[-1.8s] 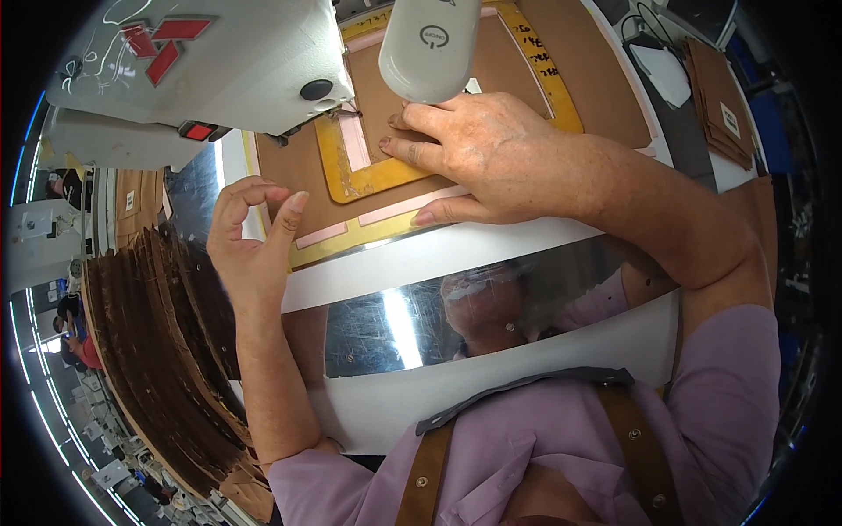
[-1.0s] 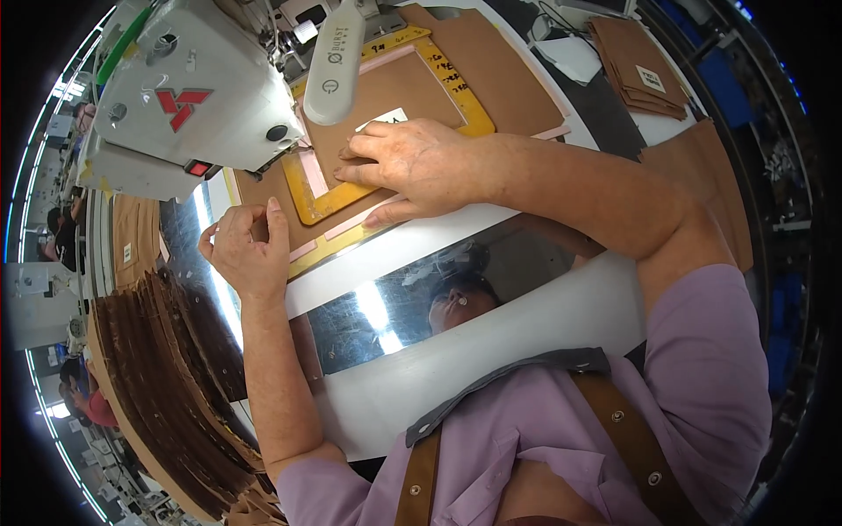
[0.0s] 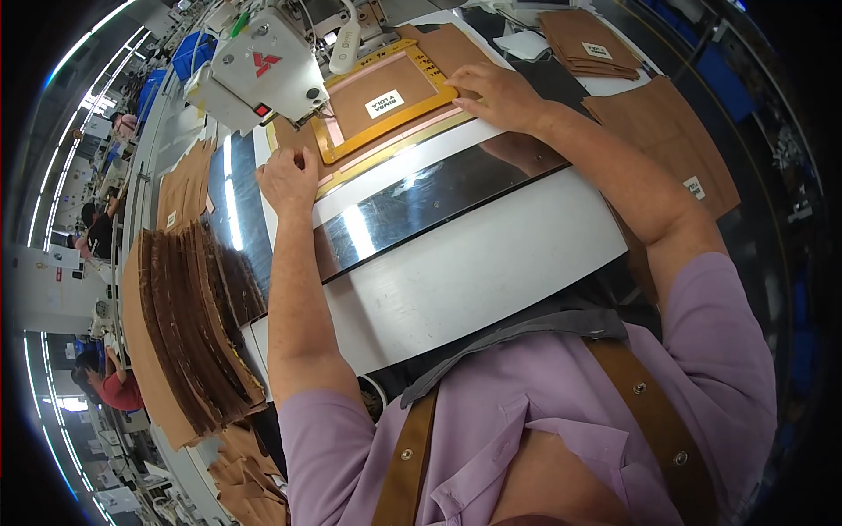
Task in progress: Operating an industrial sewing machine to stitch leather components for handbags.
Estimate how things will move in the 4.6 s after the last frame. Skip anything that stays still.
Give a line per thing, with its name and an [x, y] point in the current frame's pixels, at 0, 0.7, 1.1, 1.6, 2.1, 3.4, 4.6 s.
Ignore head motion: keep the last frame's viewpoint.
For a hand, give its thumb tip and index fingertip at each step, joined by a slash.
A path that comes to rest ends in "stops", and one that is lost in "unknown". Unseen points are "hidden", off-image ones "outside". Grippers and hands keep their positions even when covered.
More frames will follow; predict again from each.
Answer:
brown leather panel with labeled pocket: [384, 100] [383, 103] [383, 103] [383, 103] [384, 104] [422, 138] [425, 138]
left hand: [306, 151]/[299, 161] [307, 155]/[302, 163] [307, 154]/[302, 163] [305, 153]/[298, 160] [305, 156]/[296, 153] [335, 205]/[307, 205] [375, 198]/[356, 174]
right hand: [446, 106]/[440, 89] [299, 26]/[296, 16] [271, 15]/outside [469, 48]/[480, 41] [476, 83]/[494, 69] [550, 62]/[559, 61] outside

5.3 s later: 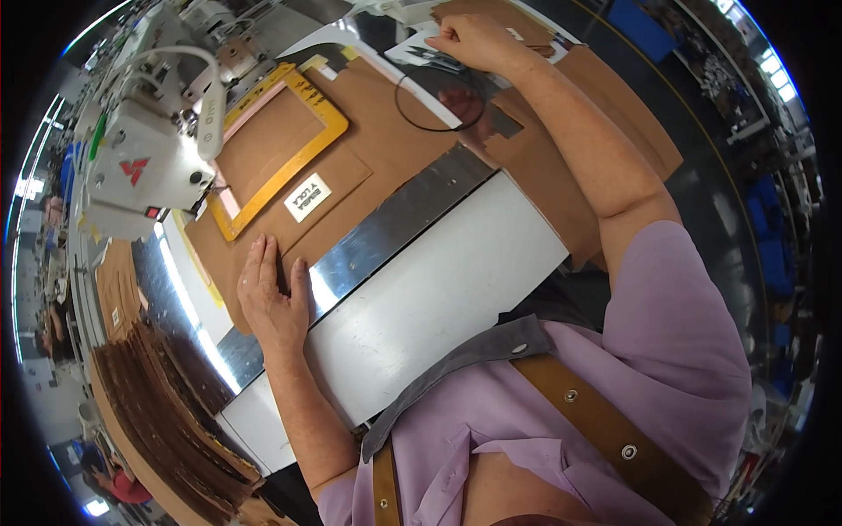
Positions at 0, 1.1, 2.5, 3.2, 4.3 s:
brown leather panel with labeled pocket: [322, 187] [317, 213] [309, 221] [339, 202] [409, 264]
corded thread trimming tool: [437, 57] [290, 215] [279, 223] [398, 122] [282, 162]
left hand: [296, 262]/[269, 239] [302, 260]/[292, 248] [295, 257]/[287, 248] [268, 249]/[246, 237] [325, 273]/[329, 273]
right hand: [427, 43]/[450, 38] [286, 228]/[283, 212] [277, 233]/[277, 217] [385, 132]/[393, 106] [288, 181]/[281, 163]

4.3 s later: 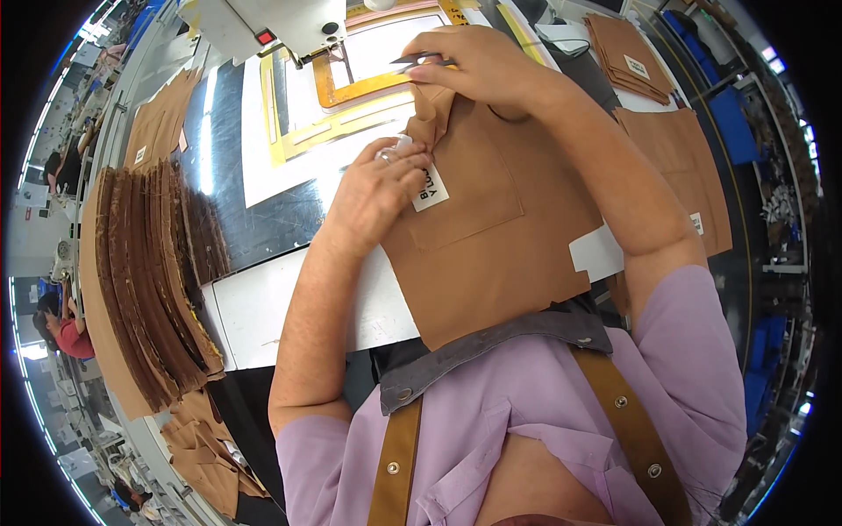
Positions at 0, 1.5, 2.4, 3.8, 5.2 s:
brown leather panel with labeled pocket: [487, 210] [440, 203] [431, 212] [684, 157] [664, 203]
corded thread trimming tool: [421, 59] [541, 10] [555, 9] [555, 9] [540, 10]
left hand: [407, 180]/[411, 181] [340, 154]/[321, 135] [277, 140]/[267, 109] [624, 140]/[591, 68] [575, 214]/[585, 210]
right hand: [418, 78]/[416, 62] [555, 14]/[544, 0] [532, 217]/[551, 201] [720, 124]/[722, 105] [570, 50]/[549, 27]

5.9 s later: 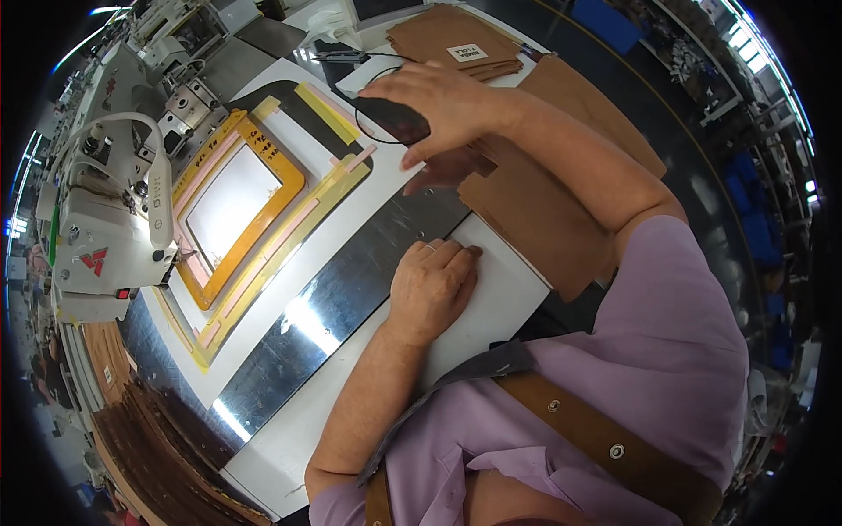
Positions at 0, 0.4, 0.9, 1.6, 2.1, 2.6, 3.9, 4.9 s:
small white cloth: hidden hidden hidden hidden hidden [362, 84] [330, 218] hidden
left hand: [470, 265]/[476, 256] [465, 262]/[473, 253] [467, 258]/[472, 253] [468, 260]/[471, 254] [469, 260]/[472, 254] [469, 263]/[472, 255] [336, 216]/[337, 216] [298, 302]/[244, 276]
right hand: [400, 152]/[369, 95] [399, 128]/[372, 121] [465, 116]/[460, 108] [428, 106]/[458, 118] [415, 80]/[431, 74] [360, 74]/[368, 67] [342, 208]/[342, 194] [318, 268]/[293, 212]

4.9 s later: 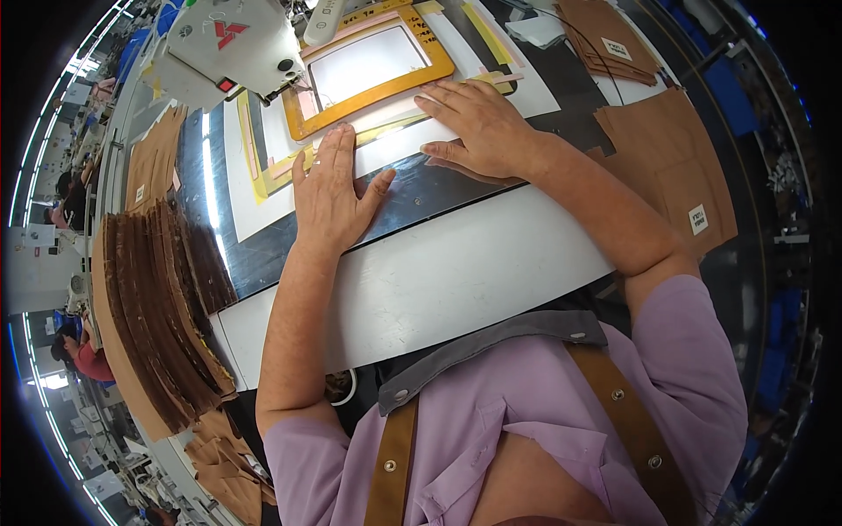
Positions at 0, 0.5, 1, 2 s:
left hand: [392, 173]/[347, 131] [392, 158]/[344, 120] [392, 156]/[342, 122] [346, 152]/[292, 139]
right hand: [426, 151]/[423, 96] [413, 148]/[422, 91] [410, 139]/[428, 87] [441, 104]/[473, 58]

